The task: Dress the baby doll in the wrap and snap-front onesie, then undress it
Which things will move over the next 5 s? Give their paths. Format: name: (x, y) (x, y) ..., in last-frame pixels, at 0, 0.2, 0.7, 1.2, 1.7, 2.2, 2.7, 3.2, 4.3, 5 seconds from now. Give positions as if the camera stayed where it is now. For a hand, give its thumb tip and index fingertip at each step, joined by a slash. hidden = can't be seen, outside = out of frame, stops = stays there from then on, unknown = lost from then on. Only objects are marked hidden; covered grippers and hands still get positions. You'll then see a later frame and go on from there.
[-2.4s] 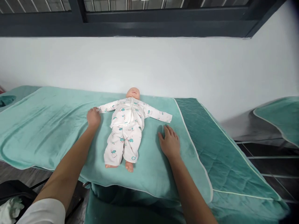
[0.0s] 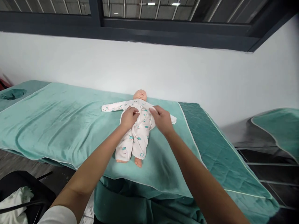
left hand: (138, 114)/(139, 113) (136, 114)/(138, 115) (140, 113)/(139, 115) (141, 116)/(140, 116) (139, 117)/(140, 116) (139, 117)/(138, 113) (134, 122)/(134, 120) (115, 155)/(121, 147) (115, 166)/(116, 165) (138, 159)/(141, 158)
right hand: (150, 111)/(148, 113) (141, 118)/(139, 118) (140, 117)/(139, 116) (141, 118)/(140, 116) (141, 119)/(140, 115) (140, 119)/(139, 116) (140, 127)/(139, 121) (134, 158)/(131, 153) (148, 163)/(144, 154) (146, 161)/(146, 165)

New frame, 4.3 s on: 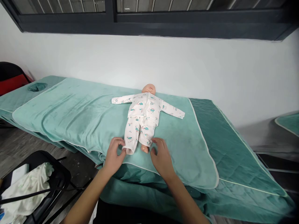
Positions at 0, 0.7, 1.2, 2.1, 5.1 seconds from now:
white printed baby pants: (140, 133) (140, 130) (140, 132) (146, 135) (146, 135)
cream wrap cloth: (26, 192) (26, 192) (26, 192) (26, 192) (40, 189)
left hand: (124, 148)/(125, 147) (145, 144)/(147, 143) (140, 153)/(144, 151) (127, 112)/(129, 113) (37, 200)/(34, 198)
right hand: (154, 149)/(150, 141) (152, 145)/(152, 148) (151, 155)/(150, 156) (162, 115)/(161, 115) unknown

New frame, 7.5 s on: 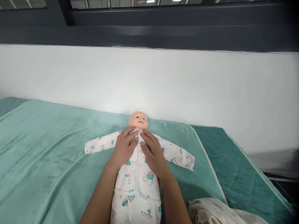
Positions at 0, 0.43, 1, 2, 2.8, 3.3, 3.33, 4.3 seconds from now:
left hand: (137, 138)/(141, 132) (137, 138)/(144, 134) (140, 140)/(146, 138) (142, 150)/(141, 153) (140, 147)/(141, 150) (136, 149)/(135, 151) (135, 150)/(135, 151) (136, 163)/(134, 168)
right hand: (142, 143)/(139, 134) (143, 143)/(140, 136) (144, 143)/(142, 133) (144, 149)/(143, 150) (142, 149)/(142, 152) (147, 158)/(149, 162) (146, 159)/(149, 165) (141, 167)/(145, 179)

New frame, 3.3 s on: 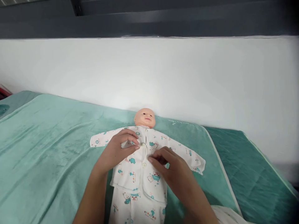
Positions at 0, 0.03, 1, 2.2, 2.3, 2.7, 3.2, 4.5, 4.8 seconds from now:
white printed baby shirt: (143, 162) (143, 163) (142, 157) (143, 157) (143, 157) (143, 157) (143, 156) (143, 151) (142, 150)
left hand: (141, 147)/(141, 148) (141, 147)/(140, 149) (141, 160)/(139, 166) (142, 160)/(142, 165) (142, 159)/(143, 165) (143, 163)/(141, 163) (146, 162)/(140, 164) (128, 131)/(128, 126) (125, 133)/(129, 127)
right hand: (152, 157)/(155, 161) (152, 158)/(155, 164) (146, 165)/(150, 178) (147, 165)/(149, 176) (147, 165)/(148, 175) (147, 163)/(146, 172) (143, 164)/(148, 172) (168, 143)/(166, 139) (159, 143)/(155, 133)

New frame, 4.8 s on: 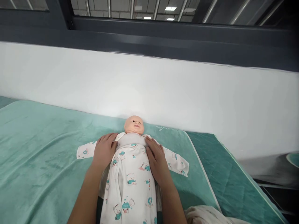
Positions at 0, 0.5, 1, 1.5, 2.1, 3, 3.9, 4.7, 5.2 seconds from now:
white printed baby shirt: (132, 158) (130, 161) (131, 159) (114, 163) (113, 162) (107, 163) (153, 150) (156, 150) (157, 161)
left hand: (115, 141)/(119, 135) (104, 139)/(111, 131) (104, 142)/(111, 136) (96, 142)/(105, 136) (101, 142)/(105, 137) (105, 142)/(109, 136) (106, 143)/(110, 136) (152, 153)/(154, 149) (156, 152)/(156, 149)
right hand: (148, 149)/(144, 139) (147, 149)/(143, 140) (110, 146)/(110, 140) (114, 142)/(114, 138) (111, 142)/(111, 138) (157, 145)/(153, 138) (162, 150)/(161, 145) (161, 148)/(157, 146) (162, 148)/(160, 148)

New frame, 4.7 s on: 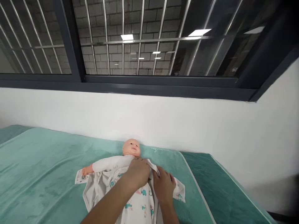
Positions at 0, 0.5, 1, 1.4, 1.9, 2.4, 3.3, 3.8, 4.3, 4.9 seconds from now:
baby doll: (130, 179) (128, 183) (115, 182) (109, 183) (119, 179) stops
white printed baby shirt: (153, 174) (155, 187) (150, 195) (147, 194) (151, 191) (155, 188) stops
white printed baby pants: (135, 202) (135, 202) (135, 202) (135, 202) (135, 202) (135, 202) outside outside outside outside
left hand: (146, 175)/(148, 172) (151, 176)/(151, 173) (135, 167)/(138, 162) (128, 164)/(133, 159) (139, 161)/(142, 156) (124, 160)/(123, 155) (128, 177)/(124, 181) (114, 201)/(109, 204) outside outside
right hand: (156, 171)/(152, 169) (156, 170)/(155, 171) (160, 169)/(159, 169) (165, 170)/(165, 164) (159, 170)/(159, 164) (136, 172)/(136, 161) (128, 182)/(133, 183) (145, 212)/outside outside outside

